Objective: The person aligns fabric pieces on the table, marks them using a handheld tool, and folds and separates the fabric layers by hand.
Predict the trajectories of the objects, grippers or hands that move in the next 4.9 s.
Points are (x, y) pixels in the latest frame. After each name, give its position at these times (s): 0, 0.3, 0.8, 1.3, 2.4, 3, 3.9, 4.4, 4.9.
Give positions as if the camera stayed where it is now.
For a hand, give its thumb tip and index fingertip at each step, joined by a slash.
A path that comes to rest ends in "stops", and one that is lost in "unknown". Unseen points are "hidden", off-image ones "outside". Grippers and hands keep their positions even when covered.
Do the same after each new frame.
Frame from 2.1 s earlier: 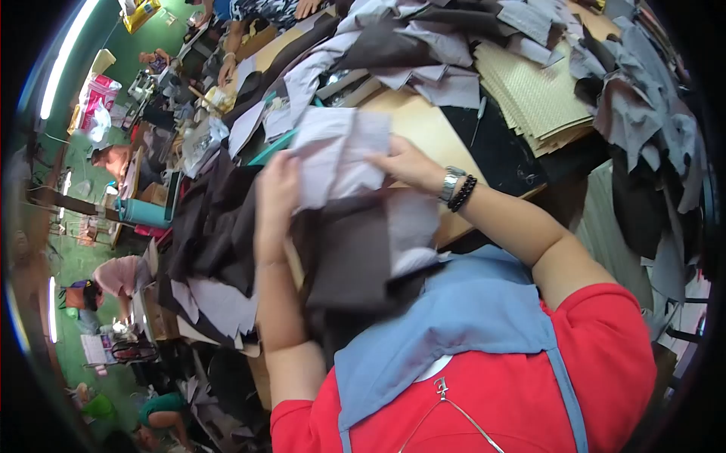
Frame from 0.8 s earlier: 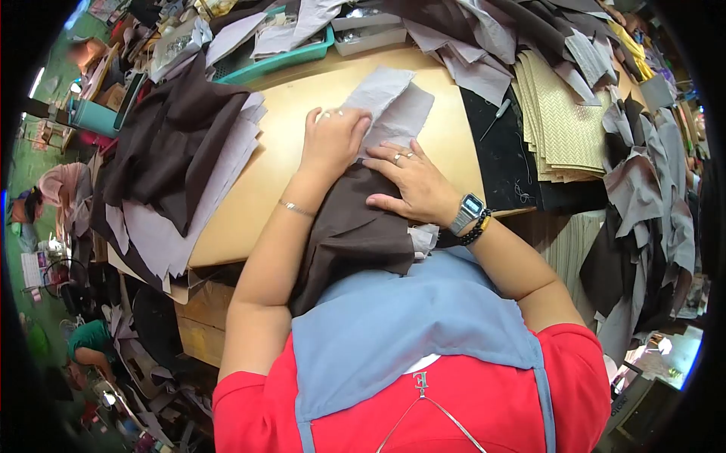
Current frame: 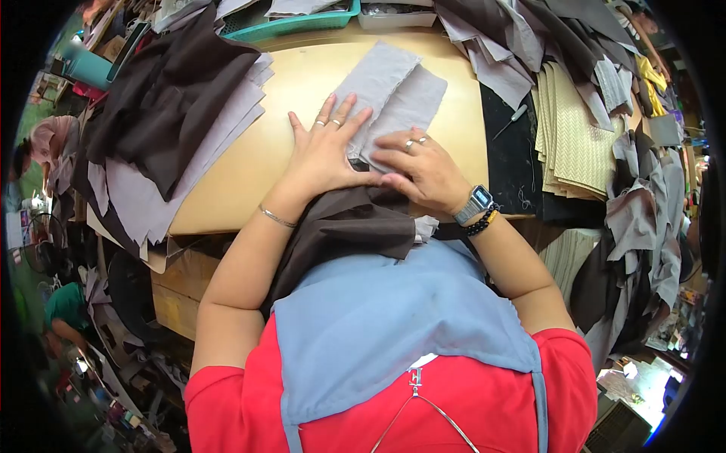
grey-handled awl: (515, 117) (515, 117) (515, 117) (515, 117) (515, 117) (505, 102) (414, 130) stops
left hand: (378, 181)/(365, 111) (369, 161)/(356, 127) (362, 166)/(340, 147) (340, 178)/(347, 175) (365, 178)/(348, 124) (370, 174)/(359, 127) unknown
right hand: (385, 179)/(381, 155) (387, 155)/(399, 121) (382, 163)/(400, 110) unknown

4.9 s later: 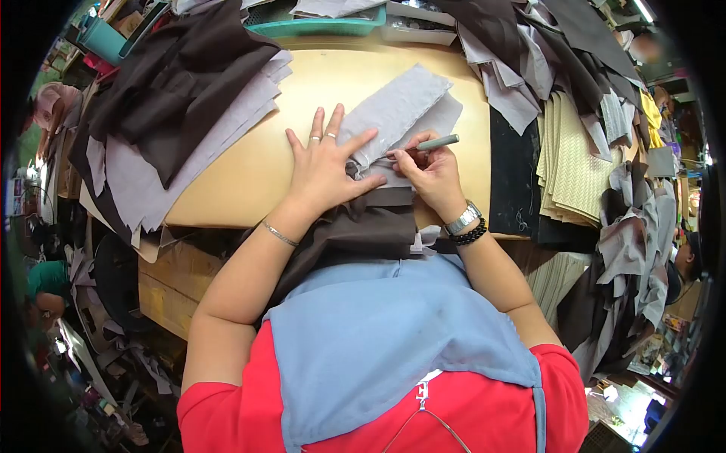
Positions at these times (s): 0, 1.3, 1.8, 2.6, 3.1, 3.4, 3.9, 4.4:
grey-handled awl: (425, 145) (419, 142) (415, 148) (418, 156) (413, 159) (414, 160) (426, 147) (426, 146)
right hand: (398, 154)/(406, 147) (397, 162)/(401, 155) (389, 161)/(395, 153) (394, 162)/(397, 153) (391, 163)/(395, 154) (397, 159)/(400, 150) (406, 146)/(412, 139) (409, 144)/(411, 140)

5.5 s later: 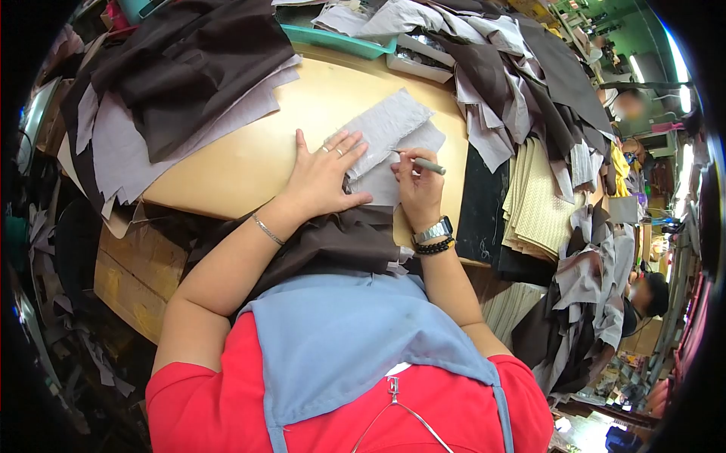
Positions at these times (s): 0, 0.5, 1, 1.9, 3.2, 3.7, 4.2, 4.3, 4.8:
brown fabric piece with sewn light grey panels: hidden hidden (361, 206) (362, 199) hidden (358, 199) (346, 205) (347, 203) (339, 199)
grey-handled awl: (420, 162) (424, 163) (427, 155) (459, 133) (451, 113) (467, 115) (487, 168) stops
right hand: (399, 159)/(403, 154) (399, 160)/(408, 155) (410, 149)/(411, 147) (436, 127)/(441, 127) (434, 110)/(439, 110) (447, 116)/(451, 113) (450, 166)/(457, 152) (421, 156)/(424, 146) (414, 153)/(412, 138)

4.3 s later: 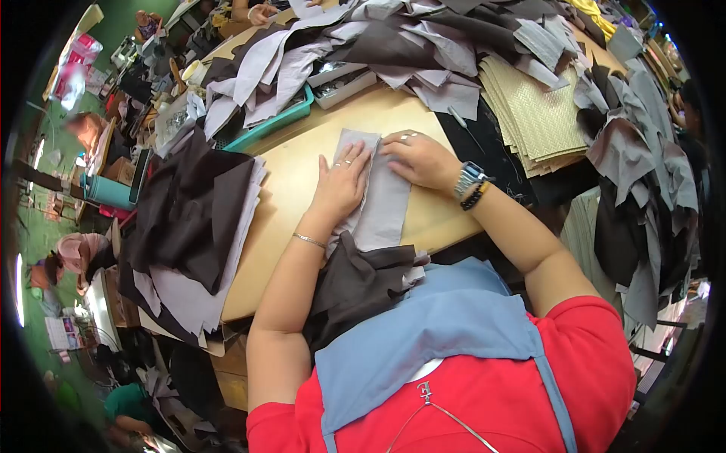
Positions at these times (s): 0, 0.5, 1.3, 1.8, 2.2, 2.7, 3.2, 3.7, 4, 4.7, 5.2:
brown fabric piece with sewn light grey panels: (363, 240) (355, 241) (356, 240) (357, 239) (357, 239) (358, 241) (356, 246) (357, 248) (356, 250) stops
left hand: (364, 173)/(368, 149) (351, 176)/(358, 154) (353, 176)/(364, 158) (374, 166)/(372, 139) (374, 177)/(370, 153) (367, 204)/(361, 184) (363, 223)/(357, 207) (360, 242)/(353, 229) (360, 251)/(351, 239) (356, 259)/(348, 242) (349, 261)/(344, 245)
right hand: (391, 163)/(386, 154) (387, 164)/(376, 153) (385, 162)/(381, 151) (385, 159)/(383, 142) (386, 164)/(376, 143) (385, 166)/(374, 157) (391, 174)/(368, 171) (391, 187)/(366, 184) (388, 196)/(364, 192) (384, 218)/(358, 214) (392, 241)/(353, 230)

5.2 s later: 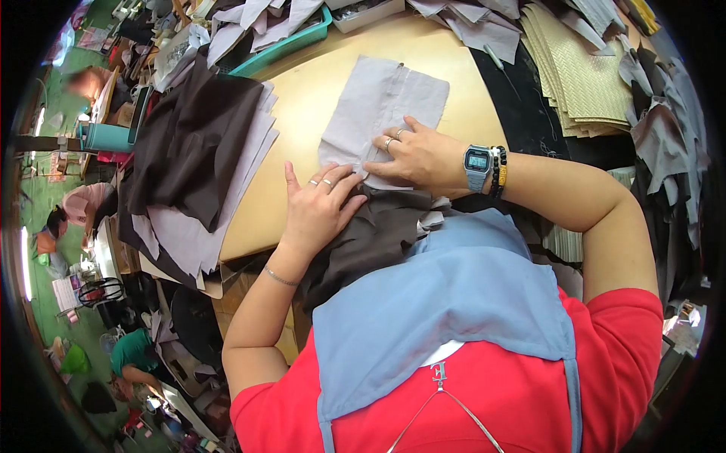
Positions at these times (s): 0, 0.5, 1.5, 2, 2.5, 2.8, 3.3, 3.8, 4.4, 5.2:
stack of brown and light grey fabric pieces: (198, 162) (198, 162) (198, 162) (198, 162) (198, 162) (198, 162) (198, 162) (198, 162) (190, 157) (338, 144)
left hand: (362, 198)/(357, 179) (360, 197)/(353, 180) (359, 198)/(363, 173) (360, 197)/(360, 176) (402, 198)/(404, 185) unknown
right hand: (412, 180)/(368, 163) (402, 180)/(361, 172) (409, 87)/(406, 61) (404, 129)/(395, 90) (367, 207)/(352, 175) (403, 139)/(395, 117) unknown

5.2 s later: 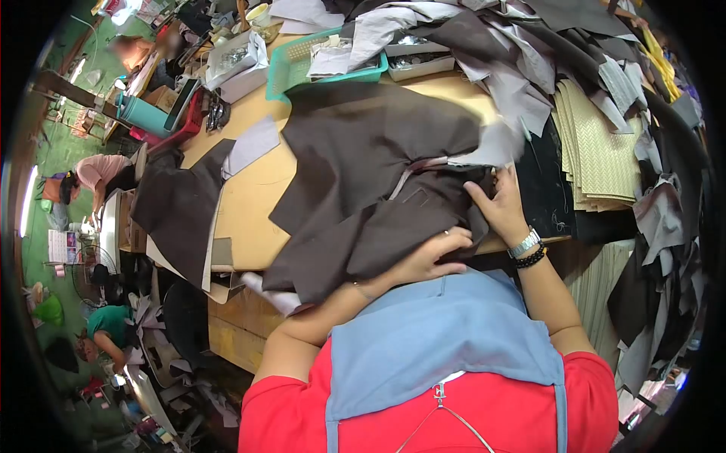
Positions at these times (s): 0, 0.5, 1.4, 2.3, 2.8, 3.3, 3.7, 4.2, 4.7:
stack of brown and light grey fabric pieces: (374, 187) (410, 194) (407, 205) (472, 217) (440, 221) (446, 219) (444, 223) (488, 243) (208, 237)
left hand: (459, 272)/(471, 245) (320, 167)/(297, 149) (433, 134)/(432, 116) (448, 161)/(462, 157) (474, 203)/(484, 180) (430, 149)/(443, 137) (479, 185)/(483, 169) (383, 152)/(375, 148) (73, 325)/(58, 324)
right hand: (472, 186)/(485, 158) (479, 182)/(484, 170) (463, 203)/(460, 193) (509, 152)/(478, 132) (498, 176)/(487, 146) (515, 170)/(517, 144) (503, 172)/(501, 144) (473, 150)/(443, 140) (177, 319)/(142, 322)

